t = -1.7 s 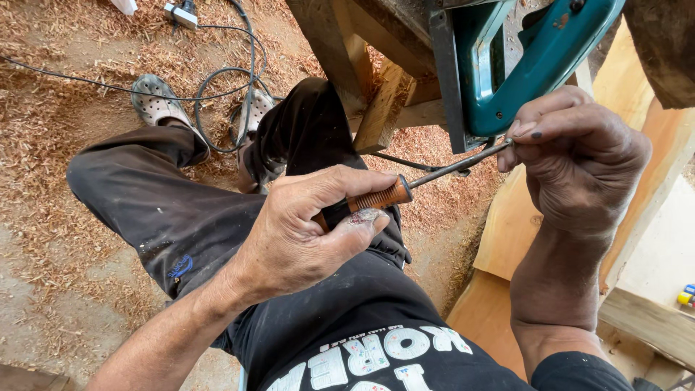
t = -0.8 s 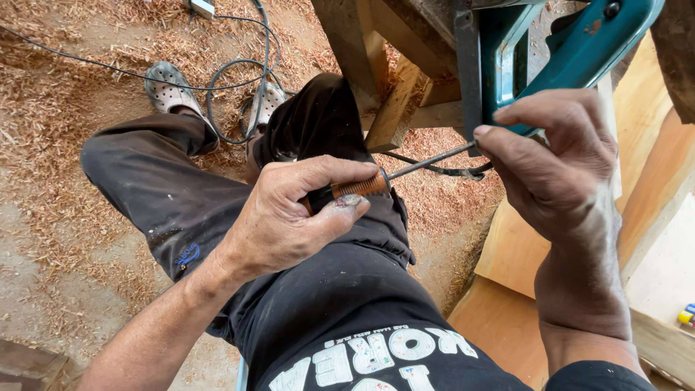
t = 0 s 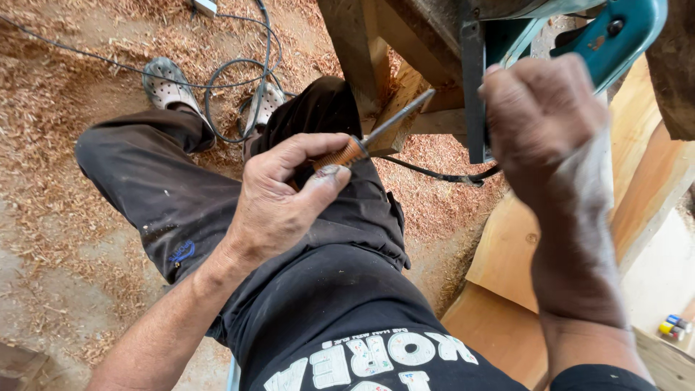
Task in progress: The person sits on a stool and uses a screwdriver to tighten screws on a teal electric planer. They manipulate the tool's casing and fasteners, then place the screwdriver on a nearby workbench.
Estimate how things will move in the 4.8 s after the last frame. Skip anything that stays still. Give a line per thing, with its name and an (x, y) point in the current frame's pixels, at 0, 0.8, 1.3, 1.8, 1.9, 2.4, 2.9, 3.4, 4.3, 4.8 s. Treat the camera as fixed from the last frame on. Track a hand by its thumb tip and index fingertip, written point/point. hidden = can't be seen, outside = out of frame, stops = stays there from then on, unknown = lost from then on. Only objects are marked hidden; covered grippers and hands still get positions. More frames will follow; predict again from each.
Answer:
orange-handled screwdriver: (354, 150) (329, 168) (314, 173) (313, 173) (311, 173) (317, 171) (311, 165) (301, 155) (290, 133) (376, 84)
left hand: (341, 176)/(347, 143) (324, 189)/(326, 163) (310, 192)/(311, 168) (309, 191)/(311, 167) (308, 190)/(310, 167) (312, 188)/(313, 167) (307, 180)/(307, 160) (296, 166)/(300, 151) (287, 146)/(290, 129) (358, 119)/(373, 74)
right hand: (498, 83)/(493, 81) (502, 44)/(500, 44) (505, 43)/(492, 37) unknown

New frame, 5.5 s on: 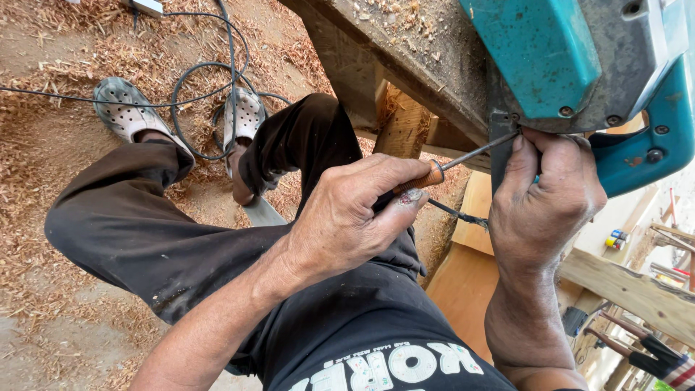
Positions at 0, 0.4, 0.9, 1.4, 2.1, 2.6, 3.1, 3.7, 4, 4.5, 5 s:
orange-handled screwdriver: (430, 174) (438, 168) (438, 168) (431, 167) (438, 164) (456, 166) (458, 163) (440, 155) (451, 160) (448, 156) (442, 152)
left hand: (417, 196)/(429, 167) (421, 184)/(436, 161) (434, 193)/(444, 166) (426, 188)/(436, 164) (407, 216)/(431, 169) (427, 215)/(426, 170) (434, 201)/(451, 162) (407, 179)/(387, 156) (422, 198)/(410, 163) (429, 181)/(413, 152) (448, 178)/(416, 146)
right hand: (526, 142)/(525, 136) (516, 149)/(526, 139) (491, 152)/(445, 141) (498, 141)/(454, 143) (494, 141)/(456, 137) (496, 143)/(458, 139) (491, 140)/(454, 138) (497, 139)/(462, 134) (501, 138)/(466, 133) (495, 142)/(460, 136) (494, 136)/(460, 128)

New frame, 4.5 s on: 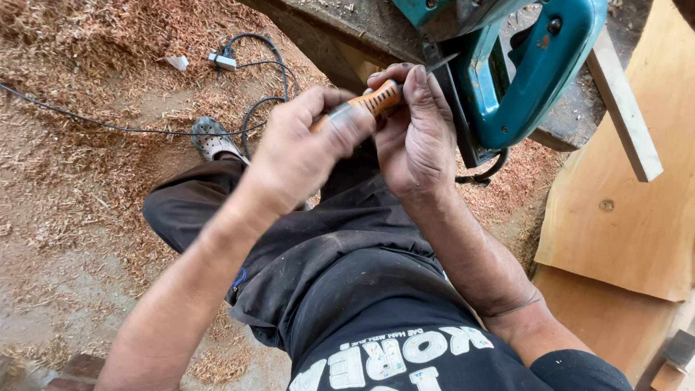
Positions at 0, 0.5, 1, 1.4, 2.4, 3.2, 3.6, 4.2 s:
teal electric planer: (508, 38) (508, 38) (508, 38) (508, 38) (508, 47) (523, 50) (522, 48) (514, 42)
left hand: (364, 117)/(358, 100) (377, 110)/(359, 94) (364, 87)/(352, 88) (367, 83)/(361, 80) (383, 92)/(386, 62) (374, 117)/(408, 80) (374, 107)/(404, 74) (376, 116)/(401, 77)
right hand: (426, 74)/(396, 77) (427, 70)/(397, 71) (432, 68)/(401, 66) (420, 90)/(397, 81) (499, 91)/(526, 55) (504, 99)/(538, 61) (502, 100)/(540, 56) (500, 96)/(534, 66)

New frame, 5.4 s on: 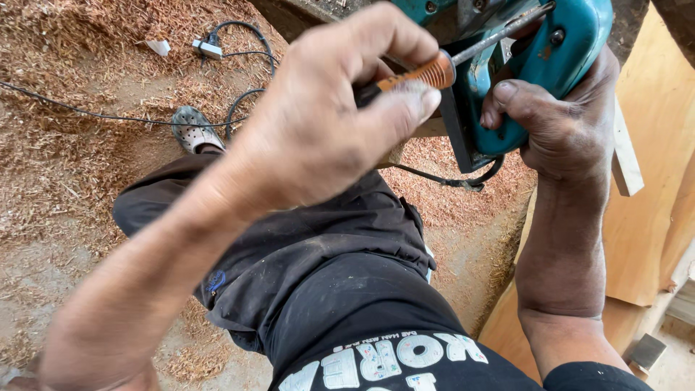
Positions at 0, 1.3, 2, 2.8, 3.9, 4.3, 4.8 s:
orange-handled screwdriver: (437, 72) (414, 184) (412, 176) (413, 175) (407, 169) (409, 171) (419, 179)
teal electric planer: (521, 38) (504, 83) (507, 64) (505, 83) (503, 96) (501, 97) (499, 106)
left hand: (430, 97)/(445, 61) (412, 207)/(426, 169) (408, 192)/(419, 157) (409, 188)/(423, 157) (396, 164)/(414, 151) (403, 175)/(418, 154) (423, 196)/(434, 161)
right hand: (503, 92)/(517, 44) (607, 88)/(511, 55) (676, 69)/(513, 63) (617, 86)/(505, 61) (598, 86)/(505, 79) (592, 92)/(506, 79) (577, 95)/(504, 87)

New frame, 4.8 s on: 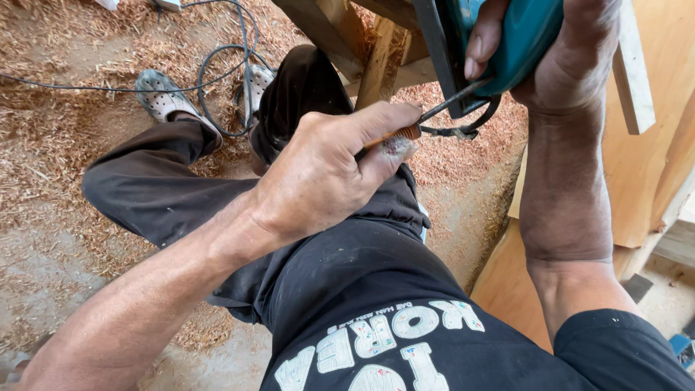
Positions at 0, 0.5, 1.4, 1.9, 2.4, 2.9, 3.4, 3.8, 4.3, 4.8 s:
orange-handled screwdriver: (407, 128) (365, 147) (327, 157) (301, 156) (155, 112) outside outside outside outside outside
teal electric planer: (500, 30) outside outside outside outside outside outside outside outside outside
left hand: (413, 148)/(423, 106) (362, 164)/(373, 129) (324, 165)/(329, 142) (299, 162)/(304, 144) (162, 120)/(161, 96) outside outside outside outside outside
right hand: (596, 6)/(504, 9) (499, 30)/outside (487, 28)/outside (465, 31)/outside (445, 13)/outside outside outside (528, 73)/(532, 72) (473, 55)/(482, 52) outside/(523, 30)

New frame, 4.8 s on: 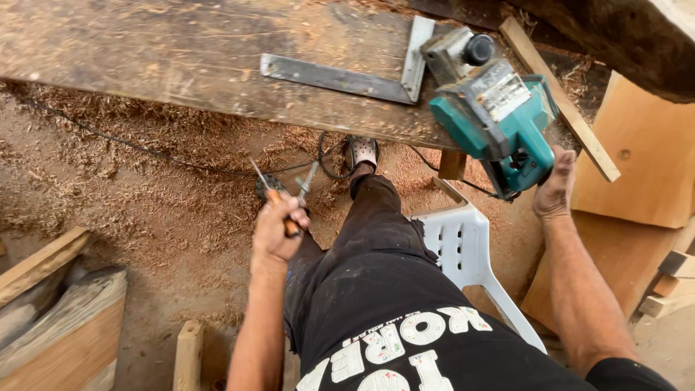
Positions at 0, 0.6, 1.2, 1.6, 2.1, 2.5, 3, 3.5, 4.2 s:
orange-handled screwdriver: (275, 198) (260, 257) (264, 326) (279, 356) outside (331, 377) (357, 382) outside outside
metal T-handle socket wrench: (305, 187) (276, 247) (261, 309) (269, 347) outside (321, 366) (342, 378) outside outside
left hand: (293, 198)/(285, 201) (274, 254)/(271, 254) (273, 312)/(272, 314) (278, 345)/(279, 346) (287, 388)/(289, 390) (331, 364)/(330, 369) (348, 371)/(351, 374) outside outside
right hand: (573, 156)/(535, 148) (518, 122)/(530, 116) outside outside outside unknown

